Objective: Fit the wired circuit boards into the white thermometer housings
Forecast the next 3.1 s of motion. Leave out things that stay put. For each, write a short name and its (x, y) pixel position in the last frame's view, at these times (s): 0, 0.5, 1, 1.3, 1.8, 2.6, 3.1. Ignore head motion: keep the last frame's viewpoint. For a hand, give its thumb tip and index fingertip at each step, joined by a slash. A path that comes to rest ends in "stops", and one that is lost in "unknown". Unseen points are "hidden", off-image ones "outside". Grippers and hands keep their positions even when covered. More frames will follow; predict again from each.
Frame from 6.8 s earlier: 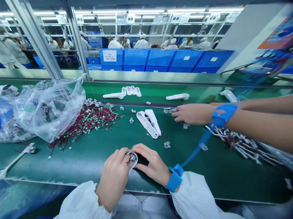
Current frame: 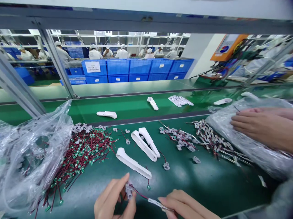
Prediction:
white thermometer housing: (133, 164) (133, 164) (133, 164) (133, 164) (133, 164) (124, 159) (131, 200)
wired circuit board with gray holder: (130, 190) (147, 206) (153, 210) (150, 210) outside (113, 191) (118, 171)
left hand: (129, 187)/(130, 175) (144, 202)/(144, 189) (147, 209)/(152, 199) (143, 212)/(152, 206) outside (110, 185)/(114, 195) (117, 173)/(120, 172)

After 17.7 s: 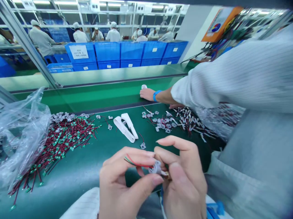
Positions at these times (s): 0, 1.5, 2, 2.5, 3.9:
white thermometer housing: (124, 130) (124, 130) (124, 130) (119, 122) (120, 159)
wired circuit board with gray holder: (155, 168) (136, 167) (132, 166) hidden (113, 141)
left hand: (162, 175)/(159, 164) (136, 167)/(142, 164) (130, 164)/(134, 165) unknown
right hand: (170, 156)/(154, 141) (140, 159)/(135, 157) unknown

